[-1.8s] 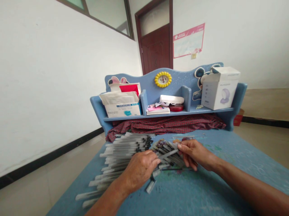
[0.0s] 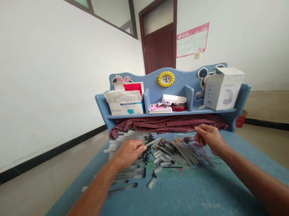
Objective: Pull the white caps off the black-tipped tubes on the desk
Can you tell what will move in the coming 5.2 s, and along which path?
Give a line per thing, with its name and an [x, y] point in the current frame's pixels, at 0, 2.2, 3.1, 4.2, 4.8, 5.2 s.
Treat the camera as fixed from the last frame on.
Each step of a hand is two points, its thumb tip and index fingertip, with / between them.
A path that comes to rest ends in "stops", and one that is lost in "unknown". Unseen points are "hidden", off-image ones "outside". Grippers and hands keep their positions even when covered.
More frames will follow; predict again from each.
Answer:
translucent grey pen tube: [152, 143] hidden [176, 149] hidden hidden hidden
translucent grey pen tube: [120, 188] [120, 188] [122, 193] [172, 150] [170, 153] [170, 154]
left hand: [146, 147]/[143, 155] [138, 183]/[121, 202] [124, 180]/[123, 185] [164, 155]/[164, 157] [161, 158]/[162, 162] [162, 159]/[162, 162]

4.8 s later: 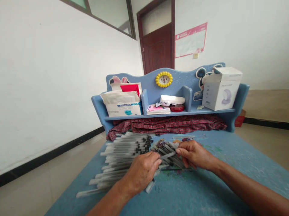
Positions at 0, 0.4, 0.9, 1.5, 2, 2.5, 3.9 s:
translucent grey pen tube: [168, 155] [168, 157] [167, 156] [168, 156] [165, 154] [163, 155] [156, 152]
left hand: [159, 161]/[160, 165] [160, 162]/[160, 165] [159, 161]/[160, 165] [159, 162]/[160, 166] [157, 160]/[157, 165] [155, 160]/[154, 167] [150, 156]/[149, 163]
right hand: [175, 150]/[183, 159] [174, 151]/[179, 157] [174, 152]/[176, 155] [174, 154]/[177, 156] [177, 152]/[179, 152] [176, 146]/[174, 146] [182, 156]/[185, 159]

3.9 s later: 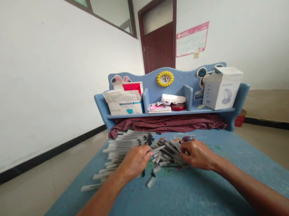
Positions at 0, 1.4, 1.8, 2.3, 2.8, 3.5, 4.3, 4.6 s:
translucent grey pen tube: [157, 149] [206, 167] [175, 148] [174, 147] hidden hidden hidden hidden
translucent grey pen tube: hidden hidden hidden hidden [123, 183] [124, 191] [171, 147] [169, 152]
left hand: [152, 153]/[150, 160] [134, 194]/[117, 213] [164, 159]/[160, 159] [147, 159]/[144, 161] [101, 200]/[106, 196] [110, 202]/[110, 206] [164, 152]/[163, 155] [161, 156]/[159, 162]
right hand: [182, 153]/[185, 156] [218, 181]/[228, 192] [179, 148]/[181, 149] [178, 149]/[181, 148] [174, 154]/[179, 157] [170, 167]/[176, 173] [179, 138]/[183, 149] [176, 144]/[184, 154]

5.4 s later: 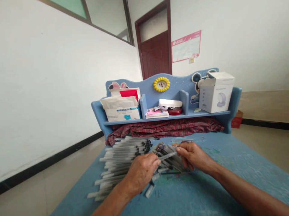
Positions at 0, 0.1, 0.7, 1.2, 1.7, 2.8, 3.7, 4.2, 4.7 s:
translucent grey pen tube: [167, 156] [167, 156] [167, 156] [168, 157] [168, 158] [157, 155] [165, 157] [184, 161] [202, 165]
left hand: [159, 160]/[158, 167] [159, 160]/[158, 167] [158, 160]/[157, 168] [160, 162]/[154, 174] [159, 163]/[154, 173] [150, 159]/[146, 167] [156, 160]/[151, 172] unknown
right hand: [175, 148]/[179, 156] [175, 149]/[177, 154] [175, 147]/[179, 157] [178, 157]/[179, 154] [177, 155]/[179, 151] [178, 157]/[176, 156] [177, 157]/[179, 162] unknown

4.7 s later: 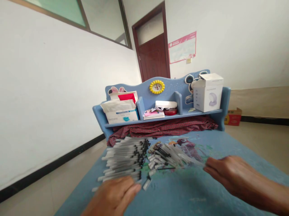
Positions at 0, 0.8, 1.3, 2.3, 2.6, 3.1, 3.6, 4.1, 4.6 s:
translucent grey pen tube: [194, 161] [170, 150] hidden hidden hidden hidden hidden hidden hidden
translucent grey pen tube: [123, 189] [123, 189] [123, 196] [161, 155] [159, 156] stops
left hand: [138, 187]/[132, 203] [121, 191]/[120, 192] [118, 196]/[117, 202] [157, 160]/[157, 165] [155, 161]/[156, 164] [155, 162]/[157, 163] [155, 162]/[157, 163] [155, 161]/[157, 165] [155, 162]/[156, 167]
right hand: [208, 171]/[215, 178] [172, 151]/[178, 155] [172, 150]/[176, 157] [169, 152]/[173, 156] [168, 152]/[174, 159] [168, 151]/[174, 157] [167, 152]/[169, 154] [168, 150]/[174, 158] [169, 153]/[171, 150]

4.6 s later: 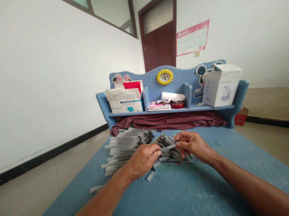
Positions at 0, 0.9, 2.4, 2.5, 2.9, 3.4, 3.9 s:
translucent grey pen tube: [168, 148] [155, 142] [161, 149] stops
left hand: [160, 152]/[161, 157] [149, 146]/[148, 152] [154, 153]/[153, 159] stops

